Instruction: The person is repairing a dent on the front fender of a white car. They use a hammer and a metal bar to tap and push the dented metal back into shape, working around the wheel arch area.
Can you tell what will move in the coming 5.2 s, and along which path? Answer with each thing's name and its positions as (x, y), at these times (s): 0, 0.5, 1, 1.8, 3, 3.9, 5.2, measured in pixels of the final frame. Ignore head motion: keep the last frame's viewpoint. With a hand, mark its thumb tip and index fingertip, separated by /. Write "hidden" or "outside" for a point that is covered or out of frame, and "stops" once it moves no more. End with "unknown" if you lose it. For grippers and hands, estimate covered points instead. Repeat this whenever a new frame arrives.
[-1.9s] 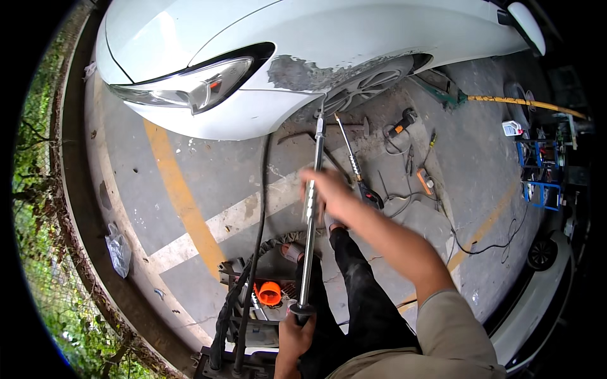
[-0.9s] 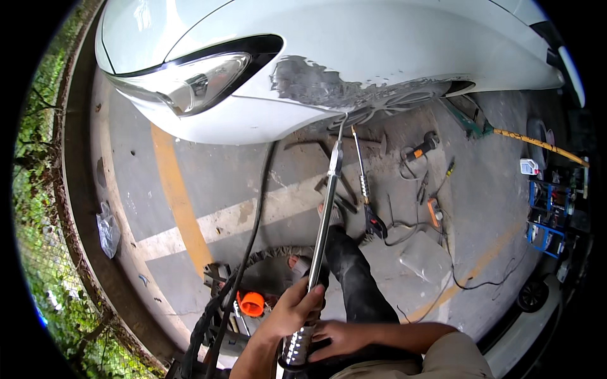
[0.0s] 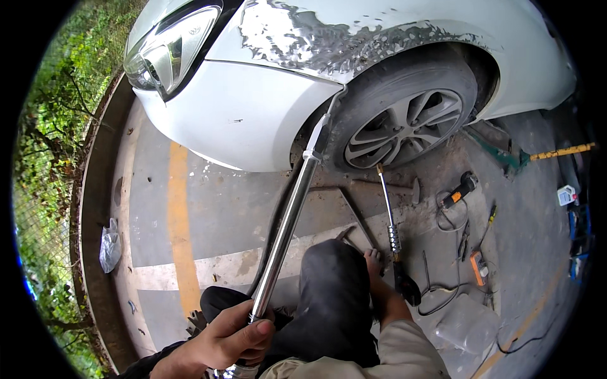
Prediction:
long chrome slide-hammer puller with hook: (286, 227) (279, 225) (284, 217) (276, 215) (278, 208) (275, 208) (281, 211)
body hammer with gray metal handle: (355, 242) (352, 250) (396, 135) (405, 136) (398, 93) (413, 94) (417, 93)
left hand: (265, 323)/(263, 332) (267, 323)/(256, 330) (267, 315)/(258, 325) (260, 317)/(256, 326) (257, 309)/(247, 322) (257, 307)/(244, 318) (261, 307)/(253, 314)
right hand: (357, 253)/(365, 251) (352, 263)/(358, 264) (382, 162)/(361, 172) (382, 152)/(361, 159) (388, 109)/(368, 126) (402, 110)/(380, 123) (401, 111)/(384, 124)

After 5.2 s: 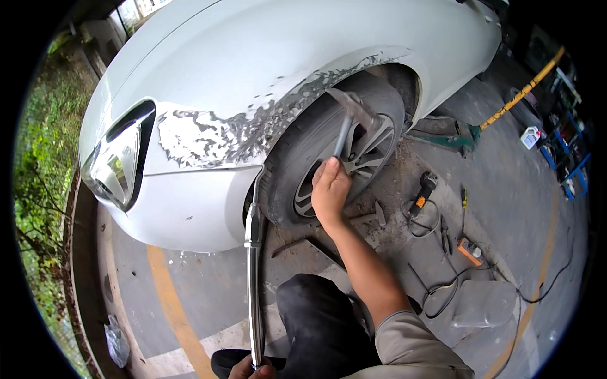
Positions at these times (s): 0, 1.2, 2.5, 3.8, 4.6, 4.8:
long chrome slide-hammer puller with hook: (253, 282) (268, 276) (287, 279) (326, 245) (325, 280) (325, 280)
body hammer with gray metal handle: (345, 131) (308, 175) (307, 171) (418, 152) (350, 101) (350, 122)
left hand: (263, 367)/(259, 374) (277, 368)/(275, 370) (288, 359)/(291, 366) (303, 284)/(294, 284) (258, 153)/(225, 111) (272, 174)/(253, 131)
right hand: (332, 158)/(321, 175) (305, 194)/(303, 199) (306, 183)/(314, 182) (414, 187)/(404, 206) (352, 133)/(354, 143) (354, 145)/(351, 153)

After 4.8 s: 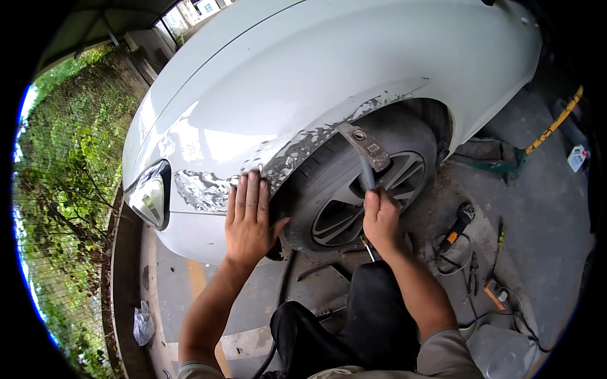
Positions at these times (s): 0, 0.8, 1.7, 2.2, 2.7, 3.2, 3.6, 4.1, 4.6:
long chrome slide-hammer puller with hook: (332, 312) (332, 312) (332, 312) (332, 312) (332, 312) (332, 312) (332, 312) (332, 312) (349, 296)
body hammer with gray metal handle: (366, 166) (320, 213) (320, 237) (302, 223) (344, 193) (357, 200) (415, 283) (431, 292) (431, 292)
dent-puller welding gun with copper tip: (370, 253) (370, 253) (370, 253) (370, 253) (370, 253) (370, 253) (370, 253) (397, 300) (403, 301)
left hand: (284, 216)/(263, 179) (256, 218)/(214, 189) unknown
right hand: (368, 192)/(367, 198) (334, 231)/(335, 232) (324, 235)/(328, 237) (316, 235)/(326, 236) (342, 222)/(329, 239) (348, 232)/(351, 233) (411, 302)/(413, 302) (399, 323)/(410, 313) (425, 327)/(428, 324)

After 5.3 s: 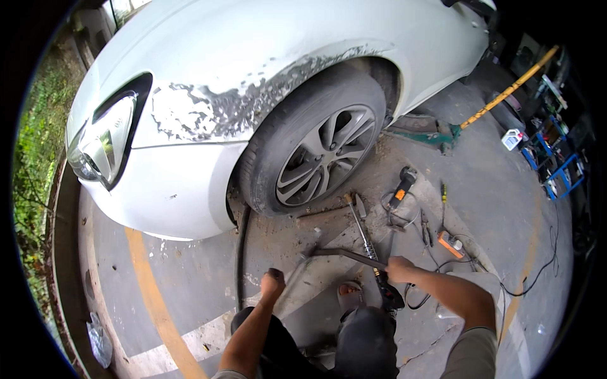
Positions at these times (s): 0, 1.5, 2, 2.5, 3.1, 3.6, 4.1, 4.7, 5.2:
long chrome slide-hammer puller with hook: (292, 270) hidden hidden hidden hidden hidden hidden hidden (313, 279)
dark bent flat pry bar: (353, 256) (390, 149) (379, 147) (373, 147) (374, 142) (371, 144) (365, 150) (355, 147) (353, 147)
left hand: (280, 273)/(277, 275) (342, 73)/(336, 79) (339, 76)/(338, 84) (344, 75)/(341, 79) (353, 68)/(348, 76) (350, 72)/(346, 78) (320, 79)/(321, 86) (322, 87)/(312, 95) (326, 82)/(316, 91)
right hand: (387, 271)/(391, 271) (446, 212)/(429, 204) (416, 215)/(409, 214) (411, 223)/(406, 226) (396, 215)/(397, 220) (390, 218)/(393, 224) (398, 223)/(405, 227) (387, 232)/(393, 236) (385, 229)/(391, 235)

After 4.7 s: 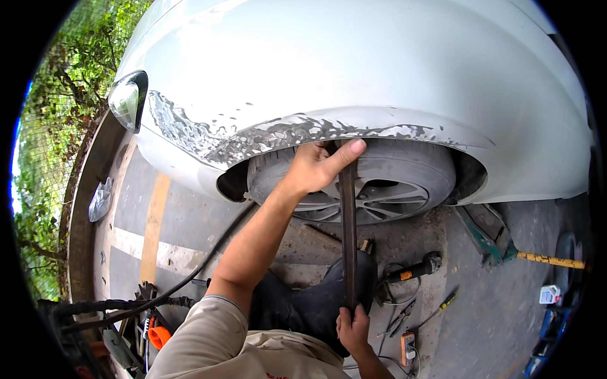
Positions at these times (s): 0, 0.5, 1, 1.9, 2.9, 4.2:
body hammer with gray metal handle: hidden hidden hidden hidden (334, 228) (295, 205)
dark bent flat pry bar: (349, 232) (349, 231) (346, 224) (338, 214) (361, 187) (354, 205)
left hand: (357, 142)/(352, 140) (366, 139)/(360, 139) (350, 280)/(335, 257) (341, 290)/(327, 276) (357, 292)/(344, 277) (356, 291)/(344, 277)
right hand: (340, 309)/(343, 315) (340, 306)/(342, 313) (328, 306)/(345, 299) (371, 299)/(366, 302) (339, 230)/(355, 222) (315, 221)/(332, 214)

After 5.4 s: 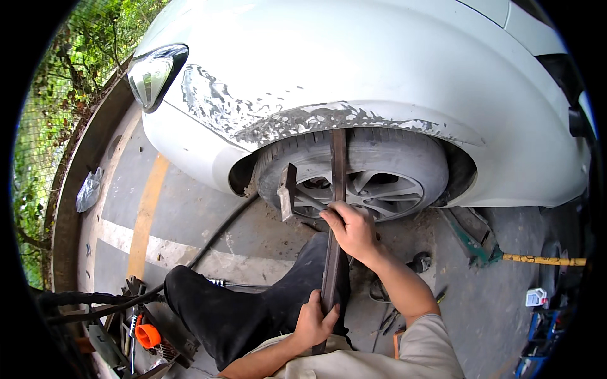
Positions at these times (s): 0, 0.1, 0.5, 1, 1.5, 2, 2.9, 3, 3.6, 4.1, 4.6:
body hammer with gray metal handle: (302, 196) (295, 196) (296, 193) (296, 199) (309, 203) (409, 190) (400, 170) (399, 166) (394, 173) (363, 182) (350, 197)
dark bent flat pry bar: (336, 227) (334, 229) (336, 217) (339, 213) (340, 212) (341, 212) (335, 215) stops
left hand: (337, 307)/(324, 302) (335, 308)/(322, 303) (341, 282)/(326, 277) (348, 287)/(334, 281) (349, 277)/(335, 273) (346, 279)/(335, 273) (347, 283)/(334, 276) (345, 283)/(332, 277) (342, 279)/(329, 272) (343, 280)/(334, 275) (339, 277)/(327, 276)
right hand: (322, 213)/(330, 211) (318, 212)/(327, 209) (321, 210)/(328, 204) (320, 208)/(329, 200) (329, 209)/(337, 204) (385, 196)/(384, 195) (391, 190)/(381, 195) (387, 186)/(378, 194) (384, 192)/(375, 200) (345, 195)/(350, 191) (319, 215)/(339, 226)

